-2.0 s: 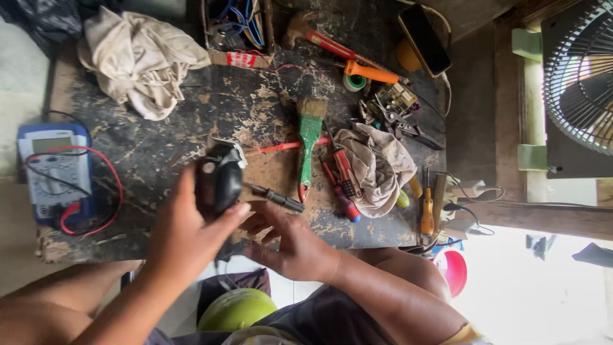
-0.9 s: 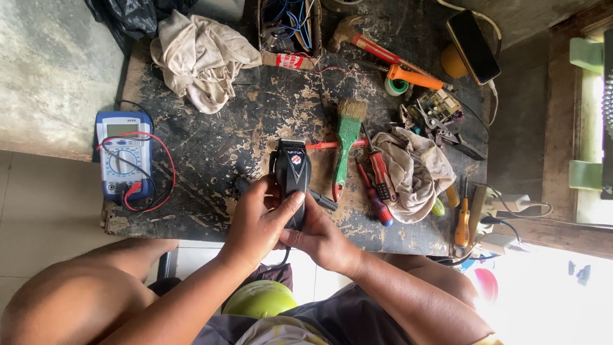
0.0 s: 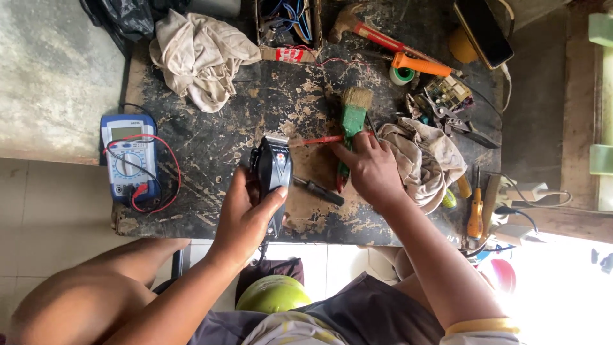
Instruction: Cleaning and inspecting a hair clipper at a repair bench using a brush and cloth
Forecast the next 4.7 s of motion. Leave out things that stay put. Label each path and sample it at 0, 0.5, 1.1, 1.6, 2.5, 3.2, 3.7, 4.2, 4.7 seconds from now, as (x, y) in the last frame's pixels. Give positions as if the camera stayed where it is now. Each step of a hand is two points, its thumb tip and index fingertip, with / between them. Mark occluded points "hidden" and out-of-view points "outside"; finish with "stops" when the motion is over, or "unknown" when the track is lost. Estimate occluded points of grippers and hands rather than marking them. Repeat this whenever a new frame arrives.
black corded hair clipper: (274, 182) (281, 190) (286, 199) (288, 203) (285, 204) (279, 186) (285, 193) (277, 193) (271, 193)
green paintbrush with red tip: (351, 132) (391, 144) (357, 165) (371, 140) (381, 144) (374, 149) (401, 152) (401, 163) (387, 175)
left hand: (287, 187)/(270, 177) (286, 197)/(270, 188) (295, 207)/(278, 195) (297, 217)/(282, 206) (291, 217)/(283, 204) (286, 207)/(267, 189) (277, 203)/(284, 190) (271, 200)/(276, 190) (260, 199)/(270, 189)
right hand: (353, 157)/(334, 149) (380, 138)/(389, 139) (341, 161)/(352, 161) (357, 139)/(360, 134) (370, 141)/(373, 135) (368, 159)/(369, 152) (386, 152)/(389, 142) (393, 159)/(391, 151) (378, 167)/(375, 159)

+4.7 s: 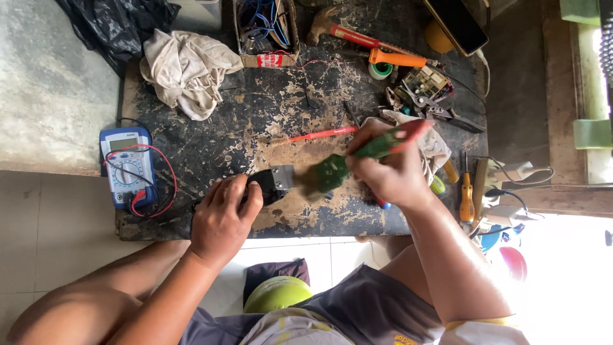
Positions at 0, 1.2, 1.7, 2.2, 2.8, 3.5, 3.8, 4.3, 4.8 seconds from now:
black corded hair clipper: (259, 190) (265, 202) (252, 190) (295, 203) (307, 220) (291, 225) (382, 199) (424, 186) (443, 189)
green paintbrush with red tip: (358, 161) (312, 169) (344, 129) (349, 136) stops
left hand: (249, 197)/(256, 186) (278, 211)/(265, 192) (268, 192)/(251, 178) (314, 203)/(288, 186) (147, 334)/(124, 307) (248, 269)/(247, 246) (317, 222)/(311, 210) (400, 154)/(416, 138) (419, 132)/(423, 130)
right hand: (351, 155)/(348, 148) (305, 183)/(314, 177) (353, 168)/(341, 137) (286, 251)/(306, 197) (305, 254)/(313, 223) (278, 264)/(300, 223) (362, 232)/(403, 198) (404, 219)/(451, 187) (424, 220)/(477, 185)

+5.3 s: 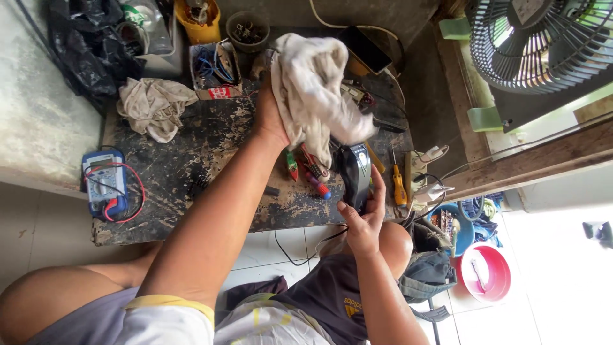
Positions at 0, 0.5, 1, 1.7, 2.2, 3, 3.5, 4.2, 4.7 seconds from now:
black corded hair clipper: (355, 177) (276, 180) (253, 202) (251, 209) (252, 204) (248, 212) (262, 203) (356, 222) (224, 207)
stained whitish cloth: (314, 91) (253, 165) (258, 177) (245, 181) (236, 180) (244, 186) (233, 187) (389, 84) (341, 128)
left hand: (305, 77)/(311, 76) (243, 140)/(265, 141) (233, 174)/(239, 174) (225, 183)/(226, 171) (207, 180)/(209, 167) (216, 190)/(217, 193) (209, 193)/(216, 180) (373, 38)/(374, 17) (225, 203)/(220, 189)
right hand: (341, 202)/(377, 168) (276, 205)/(293, 172) (255, 226)/(261, 189) (260, 232)/(258, 199) (259, 230)/(265, 197) (259, 235)/(260, 202) (258, 238)/(274, 202) (330, 250)/(365, 227) (228, 242)/(238, 200)

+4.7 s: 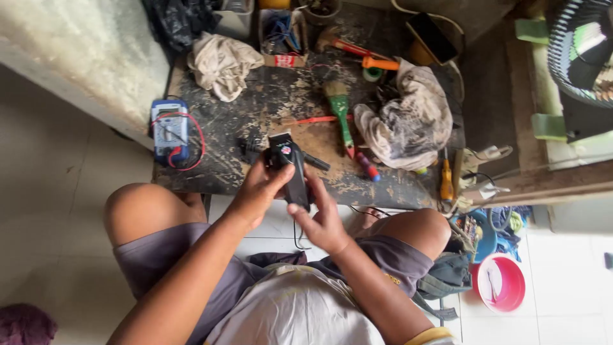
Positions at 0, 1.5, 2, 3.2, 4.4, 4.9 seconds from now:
black corded hair clipper: (290, 171) (234, 165) (238, 173) (233, 196) (243, 167) (276, 180)
green paintbrush with red tip: (340, 114) (280, 119) (269, 131) (311, 129) (343, 122) (343, 122)
left hand: (294, 167)/(285, 153) (257, 162)/(252, 151) (261, 168)/(253, 157) (233, 180)/(265, 177) (269, 165)/(236, 155) (266, 160)/(249, 147)
right hand: (291, 205)/(305, 166) (269, 120)/(290, 119) (267, 138)/(275, 138) (310, 126)/(330, 123) (247, 201)/(257, 152) (275, 196)/(289, 172)

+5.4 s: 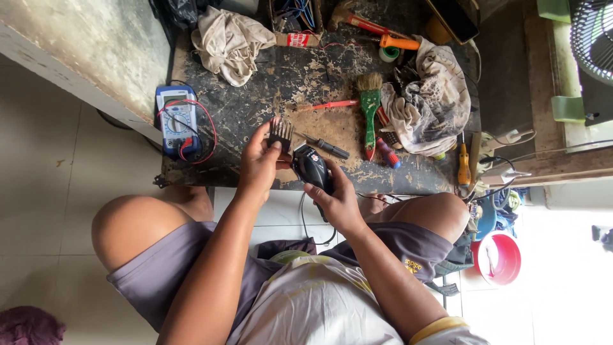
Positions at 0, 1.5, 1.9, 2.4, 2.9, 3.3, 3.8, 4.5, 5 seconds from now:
black corded hair clipper: (315, 176) (298, 160) (336, 123) (354, 136) (319, 135) stops
green paintbrush with red tip: (370, 111) (370, 111) (370, 111) (370, 111) (361, 101) (343, 80) (297, 99) (346, 82) (307, 113)
black clipper comb guard: (280, 135) (274, 134) (271, 129) (267, 105) (267, 109) (264, 104) (259, 104) (265, 93) (266, 106)
left hand: (278, 143)/(275, 123) (265, 135)/(272, 134) (268, 131)/(270, 130) (262, 112)/(260, 107) (267, 115)/(265, 108) (265, 109)/(262, 111) (255, 104)/(257, 110) (259, 95)/(255, 96) (266, 107)/(264, 111)
right hand: (306, 185)/(317, 161) (304, 183)/(316, 150) (343, 149)/(361, 128) (344, 150)/(362, 131) (365, 121)/(375, 105) (347, 125)/(349, 87) (295, 106)/(298, 99) (353, 81)/(358, 80) (304, 120)/(308, 112)

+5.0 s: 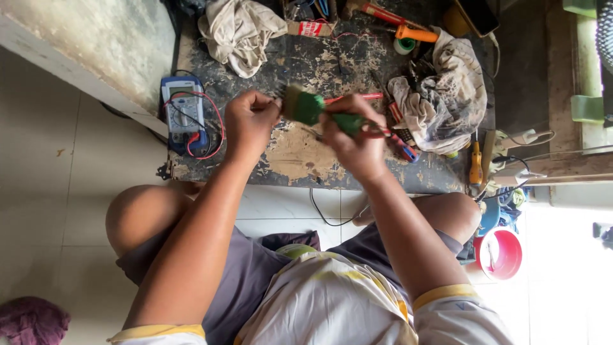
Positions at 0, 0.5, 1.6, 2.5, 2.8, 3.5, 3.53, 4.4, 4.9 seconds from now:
green paintbrush with red tip: (331, 115) (341, 104) (355, 110) (345, 99) (345, 112) (342, 94) (345, 96) (364, 99) (344, 94)
black clipper comb guard: (281, 102) (286, 111) (290, 106) (293, 104) (278, 98) (290, 113) stops
left hand: (278, 102)/(276, 105) (278, 109)/(277, 108) (284, 103)/(286, 83) (294, 122)/(286, 97) (279, 115)/(278, 99) (281, 128)/(282, 132) (282, 127)/(280, 130) (288, 132)/(279, 105) (287, 131)/(282, 102)
right hand: (321, 117)/(325, 109) (342, 102)/(345, 99) (360, 106)/(365, 105) (345, 96)/(354, 92) (361, 105)/(365, 107) (336, 103)/(335, 97) (340, 104)/(340, 98) (357, 94)/(361, 89) (342, 93)/(342, 89)

